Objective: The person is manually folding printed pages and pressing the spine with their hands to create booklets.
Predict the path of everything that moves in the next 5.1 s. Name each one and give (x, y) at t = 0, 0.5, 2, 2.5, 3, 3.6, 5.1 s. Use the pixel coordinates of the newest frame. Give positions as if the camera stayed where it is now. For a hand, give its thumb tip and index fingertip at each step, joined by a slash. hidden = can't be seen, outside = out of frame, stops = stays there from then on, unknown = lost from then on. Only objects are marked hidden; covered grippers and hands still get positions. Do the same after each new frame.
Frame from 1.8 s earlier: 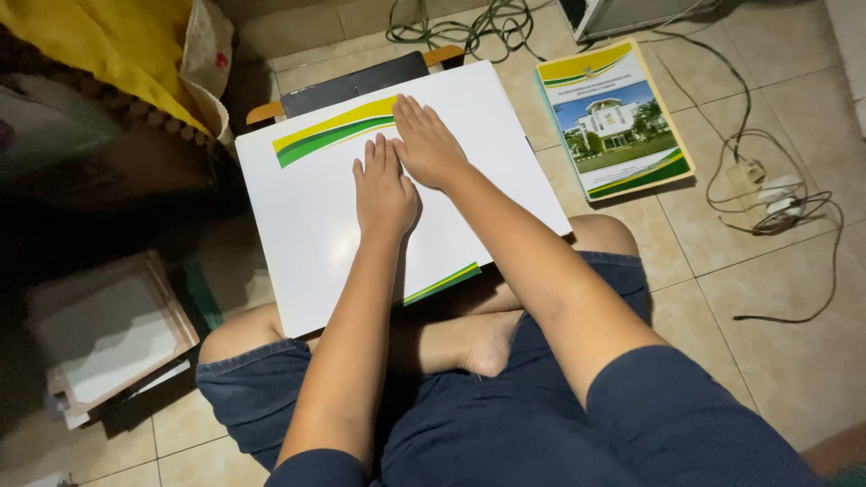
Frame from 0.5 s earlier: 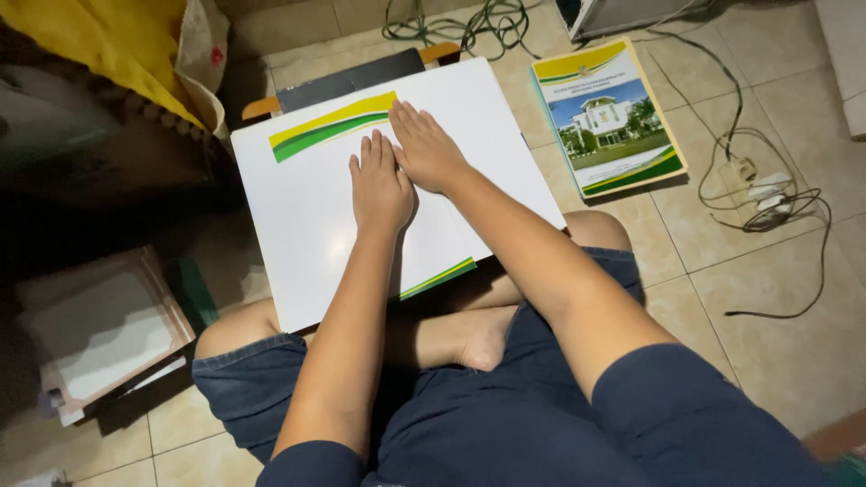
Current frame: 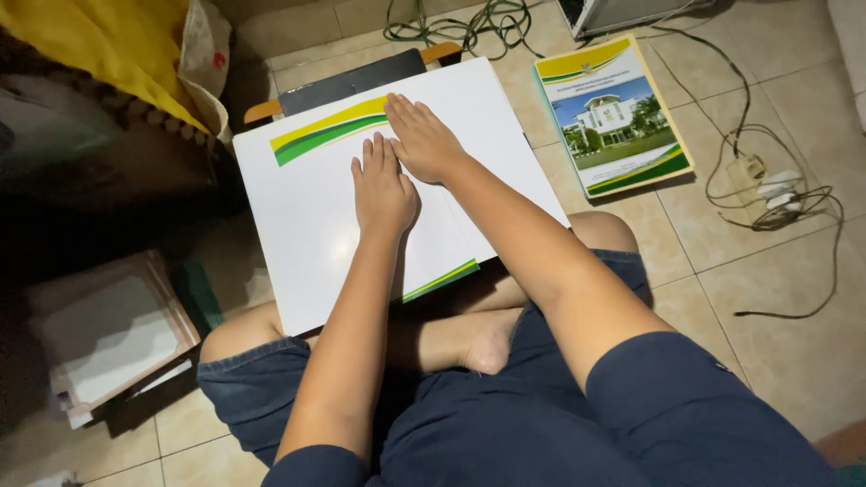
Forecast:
left hand: (399, 173)/(388, 143) (402, 174)/(389, 143) (422, 142)/(405, 112) (415, 127)/(401, 98) (407, 168)/(392, 139) (411, 159)/(391, 143) (410, 160)/(393, 146)
right hand: (390, 140)/(385, 108) (406, 171)/(403, 137) (436, 223)/(445, 187) (435, 223)/(446, 187) (430, 216)/(441, 178) (425, 183)/(423, 150) (397, 149)/(398, 116)

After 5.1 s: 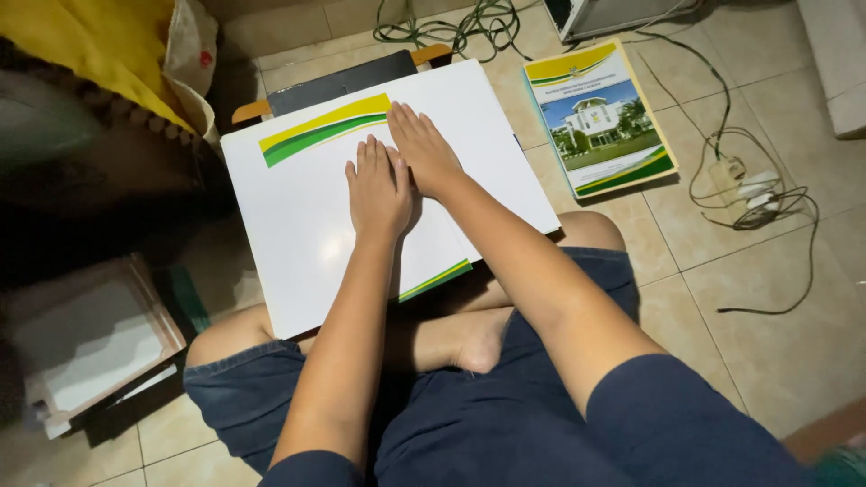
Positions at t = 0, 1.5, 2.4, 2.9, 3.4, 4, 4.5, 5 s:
left hand: (401, 159)/(384, 145) (396, 157)/(377, 132) (390, 170)/(380, 141) (415, 173)/(394, 141) (414, 125)/(396, 99) (406, 125)/(392, 97) (394, 178)/(387, 146) (393, 174)/(387, 146)
right hand: (388, 149)/(389, 116) (381, 129)/(379, 95) (387, 136)/(395, 105) (429, 219)/(436, 181) (432, 219)/(439, 182) (432, 219)/(438, 181) (429, 215)/(433, 179) (384, 129)/(391, 99)

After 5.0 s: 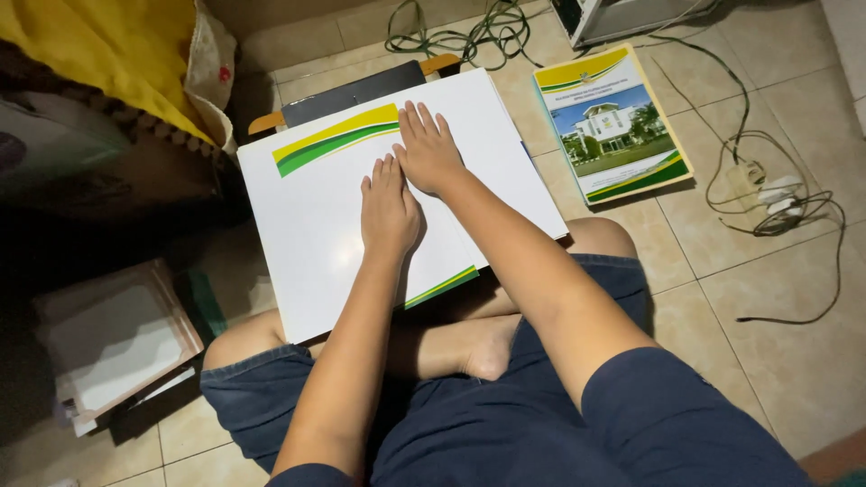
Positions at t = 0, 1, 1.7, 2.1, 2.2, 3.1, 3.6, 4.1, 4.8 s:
green and yellow printed folder with building photo: (369, 207) (375, 204) (375, 206) (376, 206) (376, 206) (446, 116) (435, 195) (484, 161) (653, 105)
left hand: (403, 188)/(397, 160) (417, 128)/(401, 104) (417, 143)/(404, 116) (425, 172)/(412, 145) (419, 181)/(411, 154) (417, 234)/(415, 192) (438, 240)/(434, 248) (471, 235)/(459, 248) (436, 210)/(435, 201)
right hand: (394, 144)/(401, 115) (434, 232)/(440, 195) (433, 233)/(440, 196) (432, 232)/(438, 195) (431, 233)/(438, 196) (497, 205)/(504, 214) (511, 267)/(516, 255) (554, 268)/(547, 255) (660, 180)/(664, 174)

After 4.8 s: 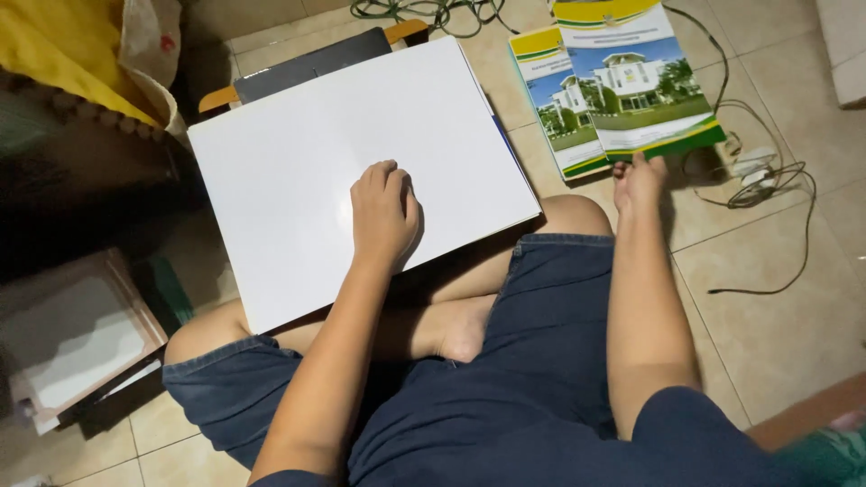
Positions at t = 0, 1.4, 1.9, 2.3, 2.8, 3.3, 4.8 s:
green and yellow printed folder with building photo: (633, 74) (589, 93) stops
left hand: (407, 191)/(406, 181) (405, 190)/(405, 178) (410, 190)/(411, 178) (413, 193)/(411, 179) (413, 188)/(396, 160) (436, 177)/(424, 158) (431, 158)/(417, 128)
right hand: (640, 153)/(644, 147) (602, 158)/(604, 164) (470, 312)/(479, 317) (435, 324)/(441, 325) (494, 257)/(487, 251) (530, 187)/(540, 171) (469, 246)/(464, 223)

